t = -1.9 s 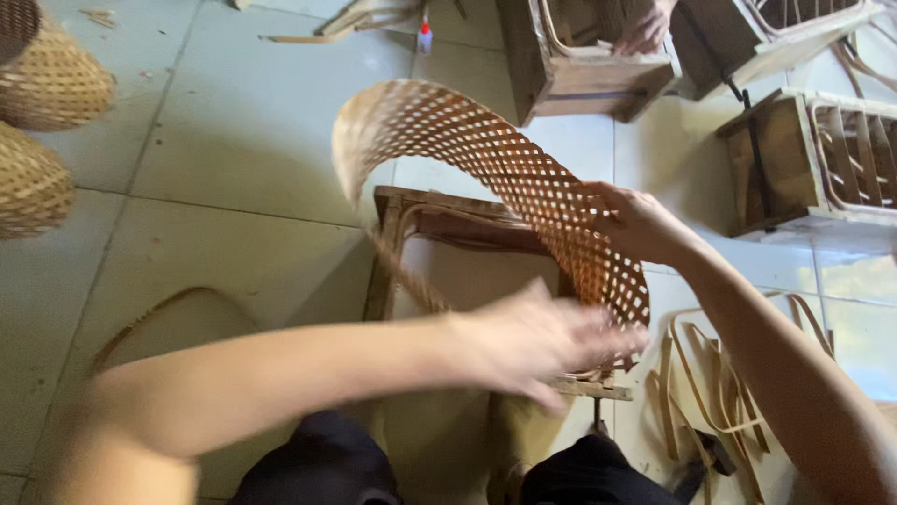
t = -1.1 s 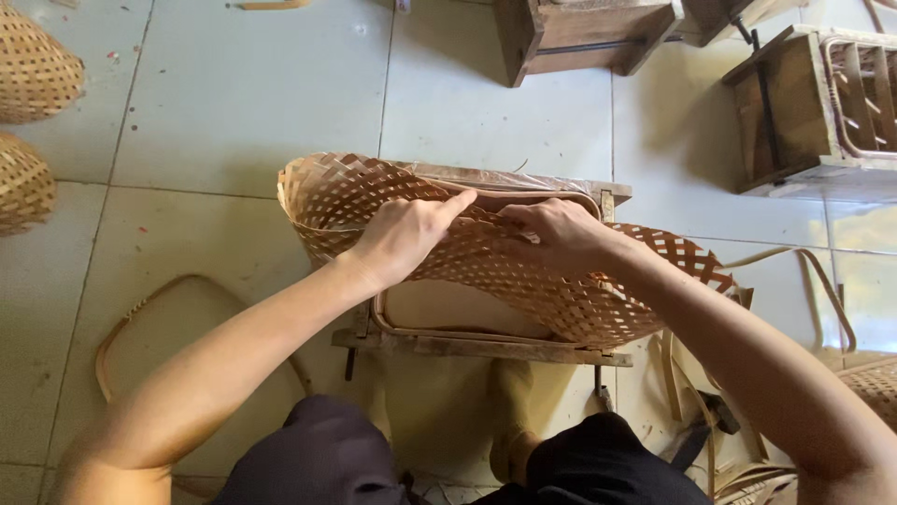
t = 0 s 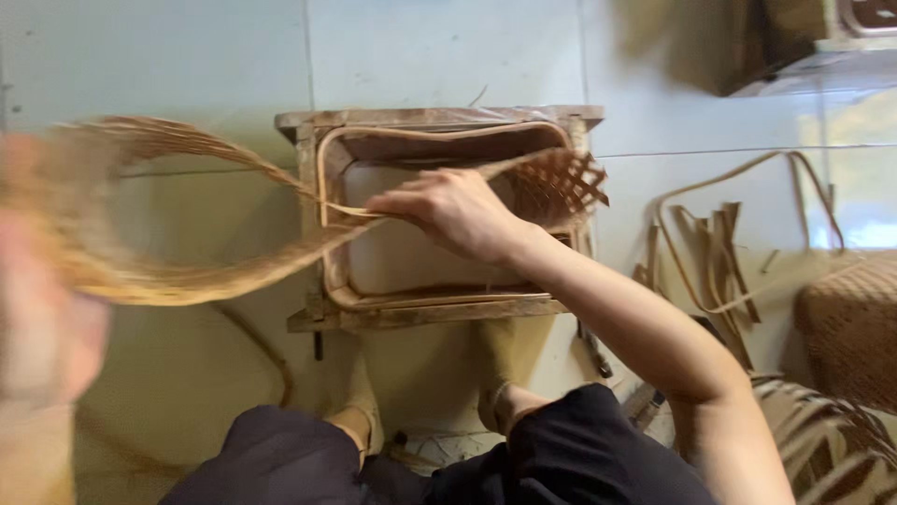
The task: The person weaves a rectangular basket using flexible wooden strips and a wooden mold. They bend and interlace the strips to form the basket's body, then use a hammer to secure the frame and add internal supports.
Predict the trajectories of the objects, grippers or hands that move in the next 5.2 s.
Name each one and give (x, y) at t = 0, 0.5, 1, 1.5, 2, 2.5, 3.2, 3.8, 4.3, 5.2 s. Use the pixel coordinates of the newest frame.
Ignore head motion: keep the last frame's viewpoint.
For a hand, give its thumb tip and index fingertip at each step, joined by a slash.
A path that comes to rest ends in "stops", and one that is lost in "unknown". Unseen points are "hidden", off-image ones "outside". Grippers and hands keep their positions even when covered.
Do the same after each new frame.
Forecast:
woven bamboo lattice sleeve: (315, 210) (419, 224) (452, 216) (442, 214) (434, 212) (423, 215) (414, 213) (439, 222) (426, 222) (432, 218)
left hand: (16, 234)/(71, 177) (261, 259)/(250, 197) (338, 218)/(325, 219) (383, 273)/(340, 222) (404, 237)/(409, 222) (400, 233)/(400, 224) (436, 251)/(423, 214) (332, 167)/(320, 126) (460, 335)/(455, 290) (466, 322)/(455, 287)
right hand: (397, 205)/(374, 196) (465, 225)/(450, 202) (463, 221)/(444, 217) (427, 226)/(419, 223) (431, 238)/(421, 224) (563, 226)/(558, 194) (533, 226)/(530, 194) (449, 188)/(435, 160) (538, 171)/(543, 115) (437, 312)/(418, 301)

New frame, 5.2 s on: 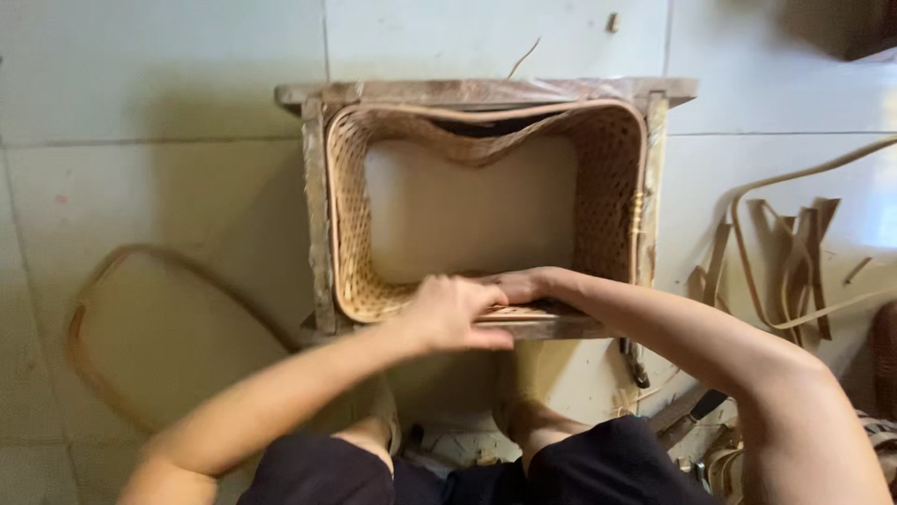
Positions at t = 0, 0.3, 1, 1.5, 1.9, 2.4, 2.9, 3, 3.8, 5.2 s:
woven bamboo lattice sleeve: (485, 210) (478, 225) (474, 226) (478, 224) (474, 225) (475, 223) (460, 229) (458, 225) (467, 213) (467, 213)
smaller rectangular bamboo hoop: (823, 233) (823, 233) (823, 233) (823, 233) (823, 233) (823, 233) (823, 233) (823, 233) (829, 247) (468, 202)
left hand: (510, 326)/(501, 283) (500, 161)/(488, 77) (502, 149)/(478, 85) (490, 119)/(482, 91) (504, 140)/(487, 89) (517, 133)/(488, 86) (457, 356)/(482, 316) (460, 352)/(481, 313) (547, 300)/(576, 230) (469, 278)/(478, 270)
right hand: (473, 291)/(452, 274) (467, 186)/(460, 172) (507, 125)/(497, 103) (483, 148)/(474, 137) (450, 170)/(444, 164) (448, 182)/(442, 172) (464, 310)/(454, 304) (488, 287)/(475, 278) outside (599, 121)/(609, 123)

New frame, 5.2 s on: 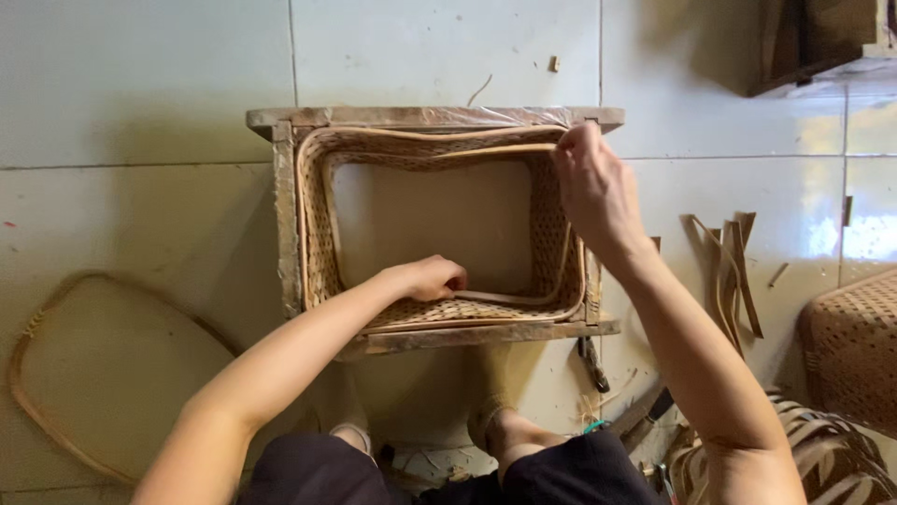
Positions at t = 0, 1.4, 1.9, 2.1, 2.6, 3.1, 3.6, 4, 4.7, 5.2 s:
left hand: (451, 298)/(459, 291) (425, 173)/(424, 176) (424, 162)/(428, 157) (407, 231)/(413, 219) (366, 299)/(366, 290) (379, 284)/(386, 279) (423, 287)/(448, 284) (445, 133)/(453, 115) (480, 264)/(508, 234) (506, 374)/(533, 357)
right hand: (563, 148)/(572, 150) (538, 226)/(531, 187) (498, 272)/(495, 259) (458, 296)/(461, 298) (460, 284)/(452, 274) (457, 287)/(450, 281) (465, 304)/(459, 305) (495, 342)/(467, 310) (826, 502)/(830, 470) outside

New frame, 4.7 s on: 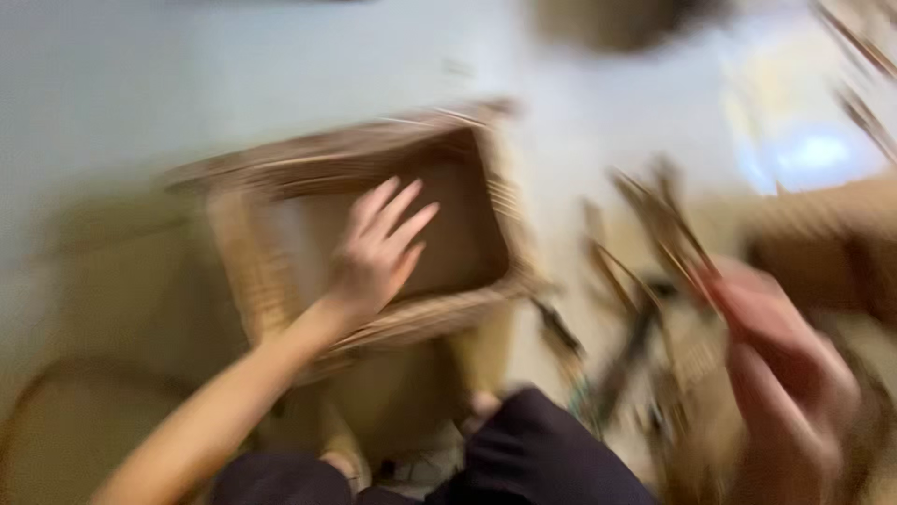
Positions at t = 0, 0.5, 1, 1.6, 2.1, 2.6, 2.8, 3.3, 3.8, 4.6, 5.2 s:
larger rectangular bamboo rim hoop: hidden hidden (771, 449) (787, 443) (853, 402) (574, 198) (531, 181) (356, 114) (196, 141) (341, 136) (341, 158)
left hand: (412, 244)/(425, 209) (451, 337)/(471, 313) (425, 332)/(440, 311) (423, 332)/(438, 313) (440, 325)/(454, 307) (379, 240)/(389, 230) (349, 233)/(361, 231) (152, 193)/(188, 198) outside (212, 268)/(224, 250) (216, 272)/(232, 260)
right hand: (714, 351)/(704, 320) (748, 436)/(780, 445) (756, 454)/(769, 458) (742, 445)/(761, 436) (735, 412)/(742, 412) (520, 339)/(513, 321) (504, 322)/(497, 305) (464, 169)/(454, 143) (327, 118)/(292, 84) (410, 264)/(392, 252) (409, 271)/(397, 259)

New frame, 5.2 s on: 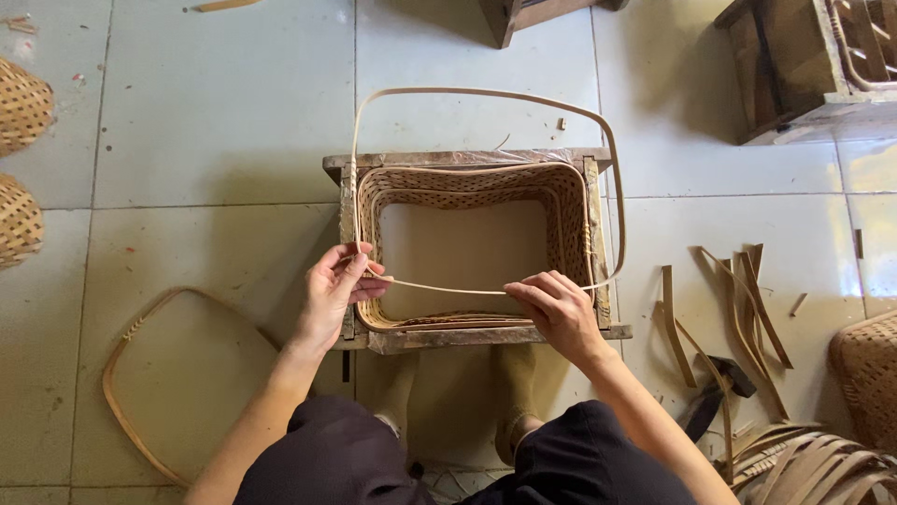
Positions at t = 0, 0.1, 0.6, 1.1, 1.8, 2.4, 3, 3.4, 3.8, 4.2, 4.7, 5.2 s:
larger rectangular bamboo rim hoop: (486, 191) (485, 196) (485, 209) (506, 234) (491, 223) (481, 214) (484, 215) (481, 215) (487, 219) (470, 199) (471, 215) (472, 219)
left hand: (359, 257)/(370, 251) (356, 257)/(366, 253) (354, 260)/(365, 263) (371, 288)/(372, 276) (392, 323)/(388, 312) (404, 343)/(385, 306) (405, 334)/(387, 311) (405, 337)/(386, 315) stops
right hand: (516, 298)/(509, 285) (519, 299)/(511, 284) (516, 301)/(506, 278) (493, 341)/(451, 318) (478, 328)/(444, 314) (470, 310)/(450, 303) (473, 320)/(447, 315) (471, 319)/(448, 314) (541, 232)/(520, 230) (595, 165)/(597, 169) (597, 205)/(597, 203) (578, 315)/(569, 272)

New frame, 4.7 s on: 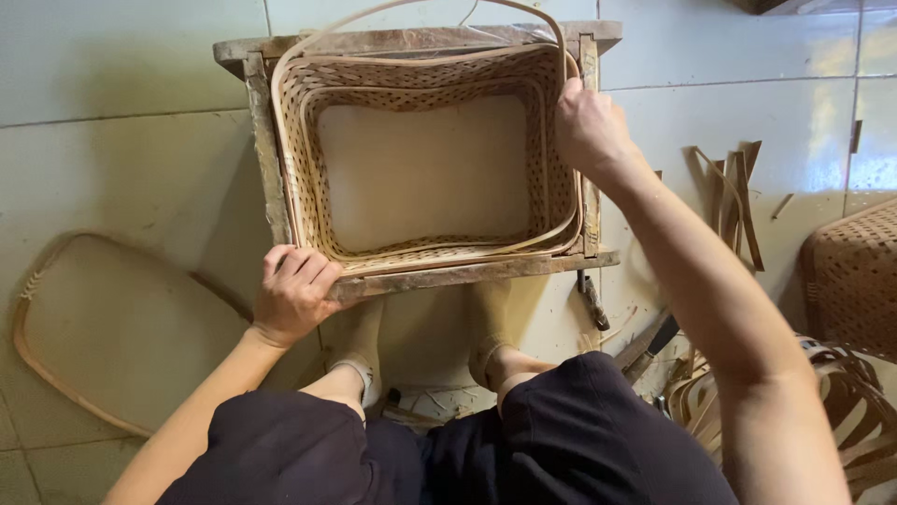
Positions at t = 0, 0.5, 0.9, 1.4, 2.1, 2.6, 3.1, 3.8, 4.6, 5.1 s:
larger rectangular bamboo rim hoop: (428, 133) (429, 139) (426, 144) (433, 154) (436, 141) (439, 161) (432, 154) (425, 162) (416, 167) (416, 165)
left hand: (360, 295)/(336, 268) (354, 295)/(333, 269) (358, 291)/(334, 270) (352, 293)/(335, 269) (363, 290)/(336, 267) (374, 308)/(352, 258) (433, 72)/(446, 20) (431, 78)/(443, 58) (441, 101)/(444, 98) (437, 104)/(442, 105)
right hand: (580, 114)/(580, 111) (554, 250)/(546, 202) (561, 279)/(550, 233) (523, 285)/(512, 240) (450, 179)/(440, 173) (435, 66)/(434, 63) (453, 91)/(445, 52) (575, 168)/(583, 153) (573, 163)/(573, 158) (567, 156)/(569, 157)

